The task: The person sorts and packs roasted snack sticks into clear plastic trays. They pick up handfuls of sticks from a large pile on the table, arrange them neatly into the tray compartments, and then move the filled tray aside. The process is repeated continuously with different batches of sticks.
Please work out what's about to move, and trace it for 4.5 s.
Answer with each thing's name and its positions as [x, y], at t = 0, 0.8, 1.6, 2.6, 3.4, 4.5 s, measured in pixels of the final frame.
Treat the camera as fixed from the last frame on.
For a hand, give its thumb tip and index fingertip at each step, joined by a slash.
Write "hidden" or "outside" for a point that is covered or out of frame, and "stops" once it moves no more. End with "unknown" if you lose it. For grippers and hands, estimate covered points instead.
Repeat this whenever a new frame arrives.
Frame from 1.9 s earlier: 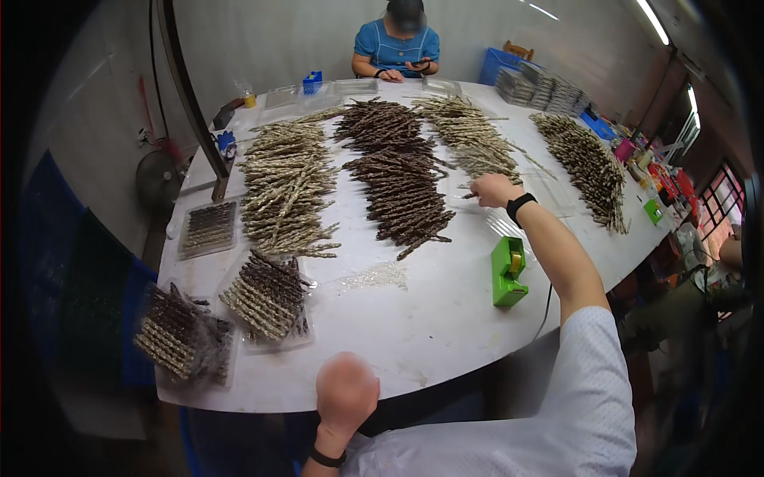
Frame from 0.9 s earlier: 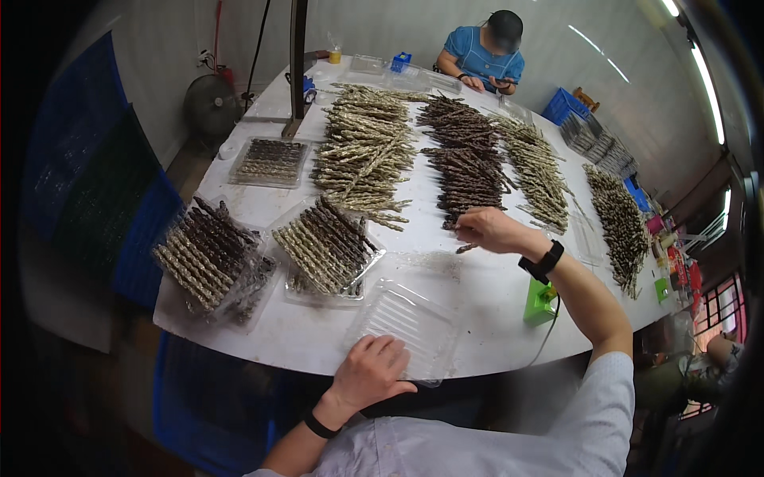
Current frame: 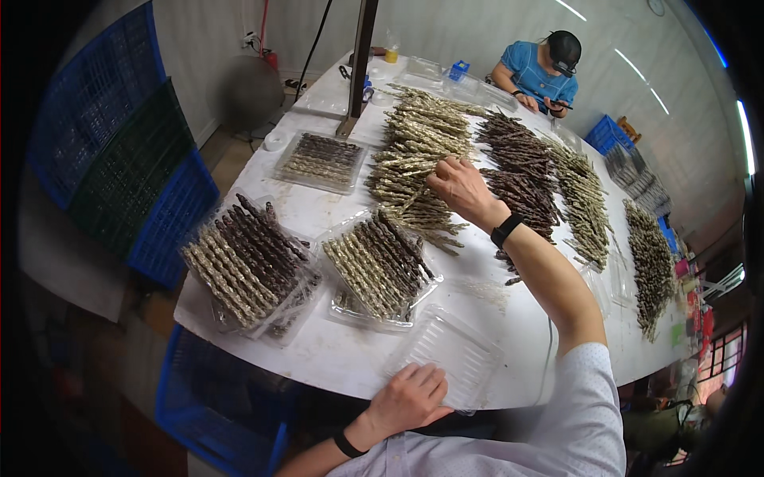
bunch of pale twisted sticks: [427, 227] [427, 227] [424, 218] [432, 211] [474, 203] [526, 345]
left hand: [450, 409]/[442, 382] [449, 408]/[441, 383] [448, 404]/[442, 382] [447, 404]/[443, 379] [445, 400]/[440, 378] [433, 392]/[441, 381]
right hand: [440, 186]/[436, 184] [428, 191]/[436, 190] [424, 223]/[428, 215] [421, 213]/[430, 203] [453, 199]/[453, 192] [501, 338]/[501, 330]

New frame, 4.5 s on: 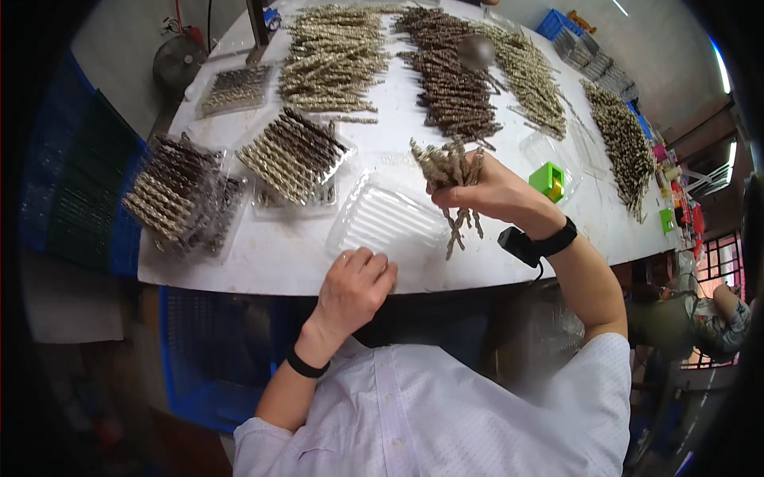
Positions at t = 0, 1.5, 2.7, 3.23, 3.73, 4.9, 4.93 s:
bunch of pale twisted sticks: [452, 188] [413, 230] [397, 226] [396, 222] [400, 209] [421, 196] [422, 199]
left hand: [385, 282]/[390, 267] [393, 273]/[395, 261] [391, 265]/[388, 252] [402, 277]/[398, 253] [404, 276]/[401, 252] [403, 274]/[398, 242] [404, 274]/[398, 242]
right hand: [437, 199]/[437, 191] [408, 245]/[411, 237] [394, 242]/[407, 233] [389, 234]/[401, 227] [393, 227]/[409, 207] [407, 216]/[416, 205] [407, 217]/[420, 208]

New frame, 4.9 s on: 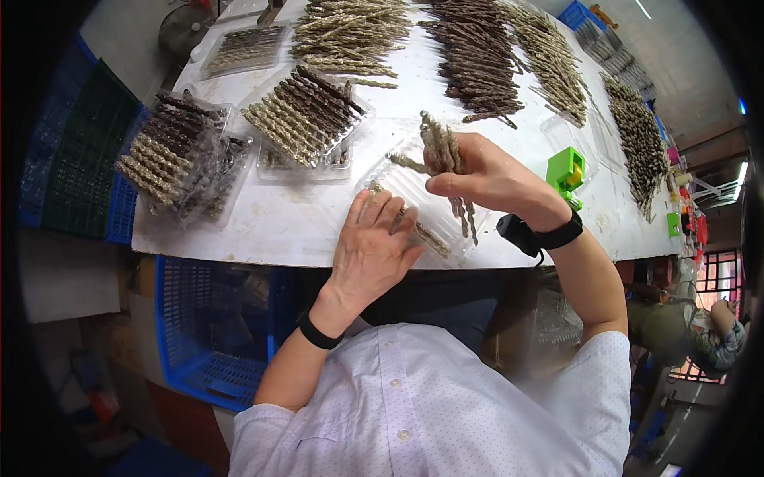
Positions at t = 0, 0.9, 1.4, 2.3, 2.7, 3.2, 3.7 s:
bunch of pale twisted sticks: [445, 169] [463, 182] [487, 159] [474, 178] [501, 191] [445, 213] [472, 152]
left hand: [416, 249]/[413, 215] [417, 249]/[412, 218] [413, 252]/[411, 217] [472, 228]/[460, 229] [431, 252]/[432, 221] [427, 260]/[423, 231] [430, 256]/[422, 228]
right hand: [428, 188]/[441, 180] [442, 198]/[441, 189] [487, 138]/[481, 134] [462, 181]/[456, 166] [484, 195]/[483, 194] [457, 220]/[455, 216] [450, 173]/[455, 171]

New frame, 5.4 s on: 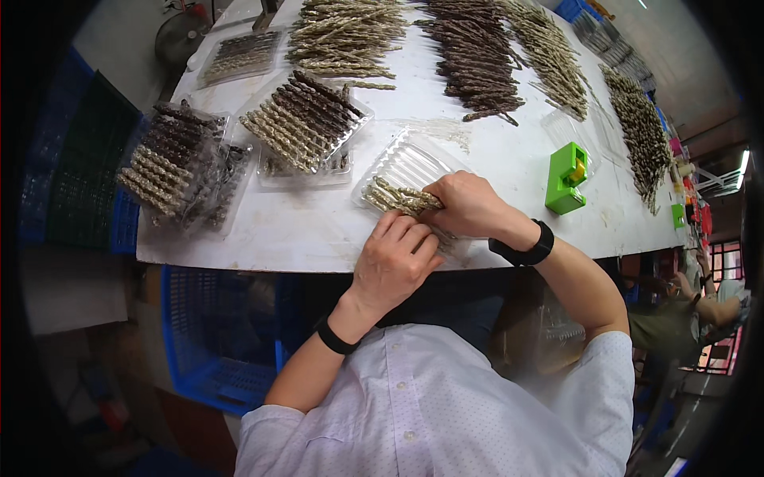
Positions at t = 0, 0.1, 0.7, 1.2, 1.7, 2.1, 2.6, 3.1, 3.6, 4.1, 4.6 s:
bunch of pale twisted sticks: [418, 204] [419, 203] [462, 166] [473, 158] [465, 172] [466, 163] [423, 182] [437, 163] [441, 185] [445, 188] [453, 176]
right hand: [431, 214]/[435, 208] [431, 213]/[435, 205] [444, 185]/[449, 177] [453, 136]/[452, 139] [443, 172]/[445, 173] [448, 167]/[451, 165] [415, 186]/[427, 178] [411, 180]/[438, 168] [421, 203]/[444, 187] [423, 181]/[443, 182] [447, 192]/[466, 184]

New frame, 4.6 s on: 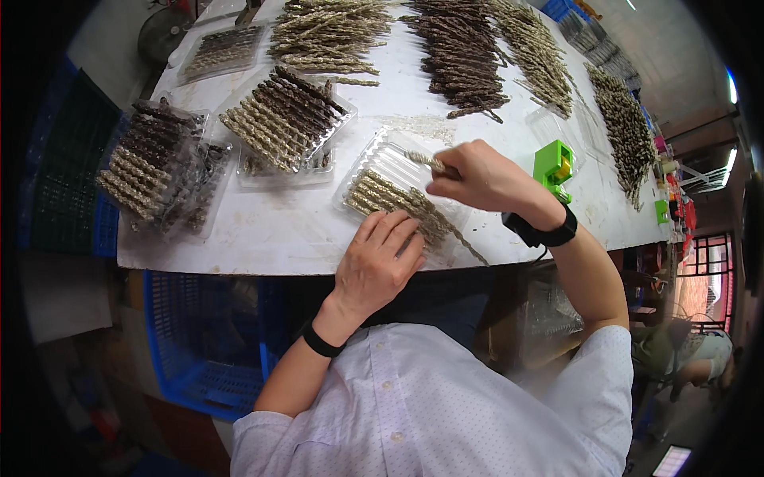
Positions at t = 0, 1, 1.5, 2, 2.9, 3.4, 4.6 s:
bunch of pale twisted sticks: [437, 174] [409, 172] [411, 177] [411, 191] [406, 197] [402, 205] [406, 211]
left hand: [415, 258]/[419, 237] [423, 263]/[405, 251] [413, 260]/[407, 249] [412, 255]/[414, 246] [409, 250]/[412, 237] stops
right hand: [430, 190]/[449, 182] [401, 180]/[403, 184] [402, 177]/[401, 180] [411, 197]/[415, 190] [399, 189]/[417, 189] [400, 204]/[416, 198] [407, 220]/[376, 198]

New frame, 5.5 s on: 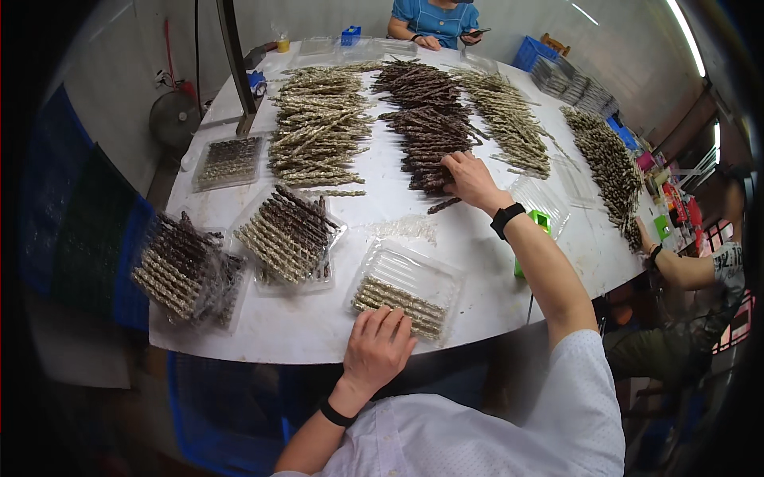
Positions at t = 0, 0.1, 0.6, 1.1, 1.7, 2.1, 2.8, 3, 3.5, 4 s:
bunch of dark brown twisted sticks: [444, 179] [445, 179] [445, 184] [478, 162] [479, 211] [430, 264] [410, 274] [405, 279] [420, 256] [414, 274]
left hand: [413, 339]/[407, 319] [413, 338]/[409, 319] [411, 338]/[407, 319] [410, 338]/[408, 317] [413, 342]/[410, 318] [432, 346]/[426, 310] [434, 346]/[430, 311] unknown
right hand: [448, 188]/[446, 164] [449, 185]/[446, 166] [450, 179]/[447, 179] [463, 149]/[463, 155] [460, 204]/[462, 202] [421, 272]/[421, 258] [421, 279]/[416, 268] [413, 282]/[413, 269] [414, 267]/[421, 256] [412, 280]/[422, 266]

